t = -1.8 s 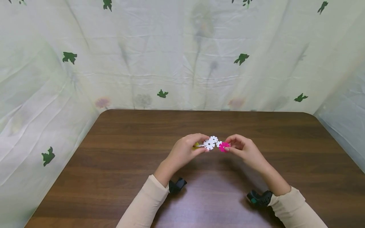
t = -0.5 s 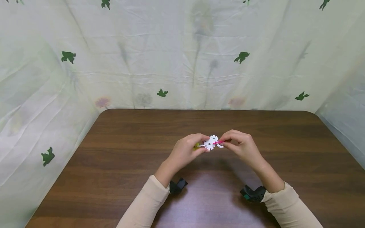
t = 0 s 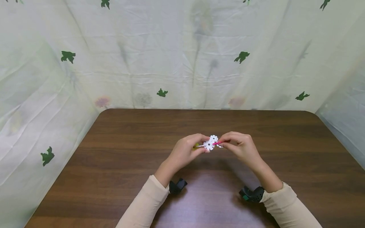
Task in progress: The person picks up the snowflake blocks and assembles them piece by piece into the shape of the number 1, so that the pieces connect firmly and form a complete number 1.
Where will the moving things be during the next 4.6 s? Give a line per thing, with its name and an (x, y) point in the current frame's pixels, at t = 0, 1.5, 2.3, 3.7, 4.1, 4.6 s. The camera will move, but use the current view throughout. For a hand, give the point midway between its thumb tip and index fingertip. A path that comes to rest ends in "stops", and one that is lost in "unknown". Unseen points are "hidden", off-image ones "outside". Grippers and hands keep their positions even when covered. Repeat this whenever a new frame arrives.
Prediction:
pink snowflake block: (217, 143) (216, 143) (210, 142) (206, 138) stops
white snowflake block: (220, 146) hidden hidden (221, 146) (223, 144) (225, 138)
left hand: (204, 146) (205, 145) (204, 143) (199, 139) stops
right hand: (214, 144) (211, 143) (211, 139) (216, 145) (218, 143) (221, 138)

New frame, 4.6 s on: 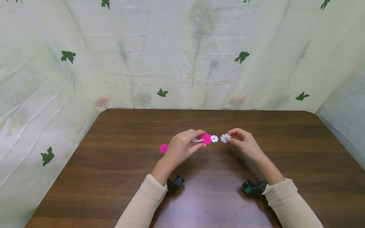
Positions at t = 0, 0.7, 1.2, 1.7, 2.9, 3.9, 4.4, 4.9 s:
chain of pink, yellow and white snowflake blocks: (193, 141) (195, 144) (197, 146) (198, 144) (198, 148) (191, 143) (189, 141) (188, 141)
pink snowflake block: (206, 139) (208, 141) (210, 143) (210, 143) (205, 147) (197, 141) (194, 138) (193, 138)
white snowflake block: (225, 138) (220, 139) (218, 142) (217, 141) (212, 145) (205, 137) (202, 134) (201, 133)
left hand: (200, 140) (203, 142) (205, 144) (204, 143) (207, 145) (199, 138) (196, 136) (195, 135)
right hand: (221, 138) (217, 140) (216, 143) (215, 143) (209, 144) (214, 137) (210, 138) (209, 141)

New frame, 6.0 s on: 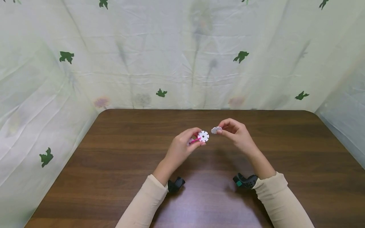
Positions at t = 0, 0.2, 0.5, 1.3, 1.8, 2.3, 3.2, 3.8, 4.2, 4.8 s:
chain of pink, yellow and white snowflake blocks: (190, 142) (191, 142) (192, 143) (193, 143) (192, 143) (195, 149) (211, 158) (213, 160) (212, 163) (213, 168)
pink snowflake block: (196, 141) (196, 141) (198, 142) (198, 142) (196, 140) (205, 139) (212, 139) (211, 140) (210, 146) (211, 149)
white snowflake block: (203, 136) (204, 137) (205, 138) (205, 138) (204, 135) (210, 134) (213, 130) (210, 133) (209, 139) (210, 144)
white snowflake block: (216, 130) (214, 132) (214, 134) (211, 134) (211, 131) (217, 130) (215, 123) (211, 127) (210, 132) (210, 138)
left hand: (197, 138) (198, 139) (199, 140) (199, 140) (198, 137) (198, 138) (204, 137) (203, 139) (202, 145) (202, 148)
right hand: (213, 130) (211, 132) (212, 134) (209, 134) (206, 131) (208, 132) (211, 127) (207, 132) (205, 138) (206, 143)

